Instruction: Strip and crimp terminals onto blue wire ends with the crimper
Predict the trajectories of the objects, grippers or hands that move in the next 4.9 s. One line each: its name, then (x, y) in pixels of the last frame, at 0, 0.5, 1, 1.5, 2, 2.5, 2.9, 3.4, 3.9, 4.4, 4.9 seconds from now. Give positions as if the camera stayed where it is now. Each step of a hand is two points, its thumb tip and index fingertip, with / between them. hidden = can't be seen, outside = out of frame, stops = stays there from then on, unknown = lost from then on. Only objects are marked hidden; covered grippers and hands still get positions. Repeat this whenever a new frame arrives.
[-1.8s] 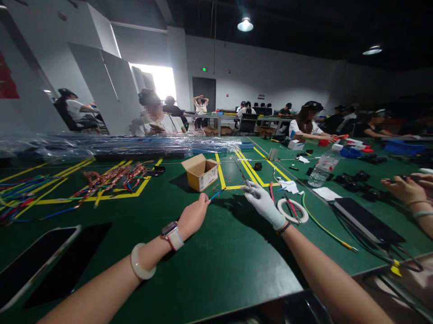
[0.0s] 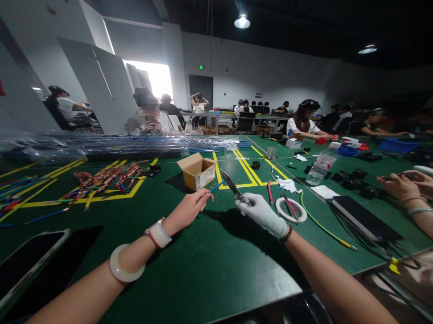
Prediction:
gray-handled wire stripper/crimper: (237, 193) (235, 201) (231, 195) (236, 192) (239, 193) (235, 202) (233, 198) (246, 181) (244, 189) (241, 192) (242, 194)
blue wire: (210, 191) (209, 190) (202, 194) (206, 188) (206, 188) (205, 191) (201, 189) (194, 192) (202, 194) (200, 197) (200, 198)
left hand: (210, 193)/(213, 201) (208, 193)/(210, 199) (208, 194)/(210, 193) (206, 193)/(208, 192) (208, 194)/(208, 194) (206, 195)/(209, 193) (201, 193)/(202, 188) (199, 193)/(199, 190) (201, 197)/(203, 196) stops
right hand: (236, 202)/(243, 211) (236, 205)/(246, 219) (232, 203)/(234, 215) (237, 205)/(232, 209) (237, 203)/(239, 215) (236, 206)/(241, 222) (240, 209)/(228, 213) (246, 198)/(236, 196) (245, 197)/(243, 193) (245, 201)/(240, 188) (246, 202)/(242, 190)

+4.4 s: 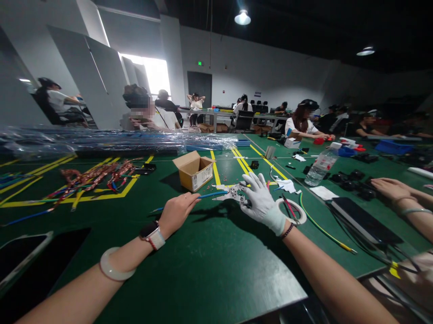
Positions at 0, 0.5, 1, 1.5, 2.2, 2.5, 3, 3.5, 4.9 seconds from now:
right hand: (244, 202)/(239, 188) (245, 204)/(241, 191) (245, 202)/(244, 201) (245, 203)/(246, 206) (244, 203)/(243, 204) (242, 203)/(240, 188) (243, 201)/(237, 192) (240, 196)/(235, 191) (244, 193)/(239, 185)

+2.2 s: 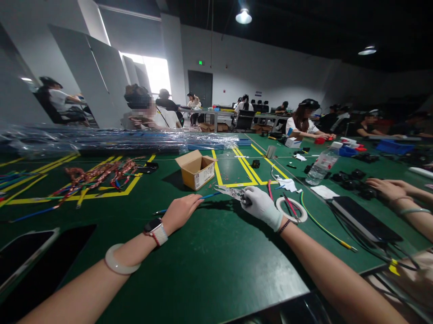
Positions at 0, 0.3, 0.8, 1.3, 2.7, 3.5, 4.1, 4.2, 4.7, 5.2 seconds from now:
left hand: (203, 201)/(204, 200) (201, 199)/(202, 199) (201, 201)/(202, 201) (200, 200)/(200, 201) (202, 203)/(203, 203) (203, 203)/(203, 205) (204, 203)/(203, 208) stops
right hand: (245, 202)/(245, 202) (244, 201)/(242, 187) (244, 199)/(239, 190) (241, 194)/(237, 190) (246, 191)/(240, 184) (249, 191)/(239, 178) (245, 195)/(242, 172) (245, 194)/(242, 172) (246, 192)/(242, 178) (250, 194)/(244, 186)

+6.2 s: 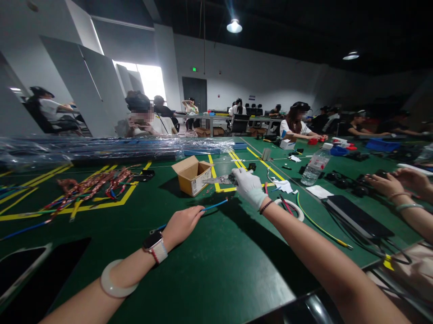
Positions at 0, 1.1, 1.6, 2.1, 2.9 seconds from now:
gray-handled wire stripper/crimper: (229, 179) (229, 170) (244, 187) (242, 191) (242, 196)
blue wire: (201, 210) (197, 211) (198, 212) (194, 214) (190, 215)
right hand: (238, 180)/(234, 173) (234, 175)/(231, 166) (246, 192)/(246, 182) (244, 197)/(244, 187) (241, 205)/(243, 196)

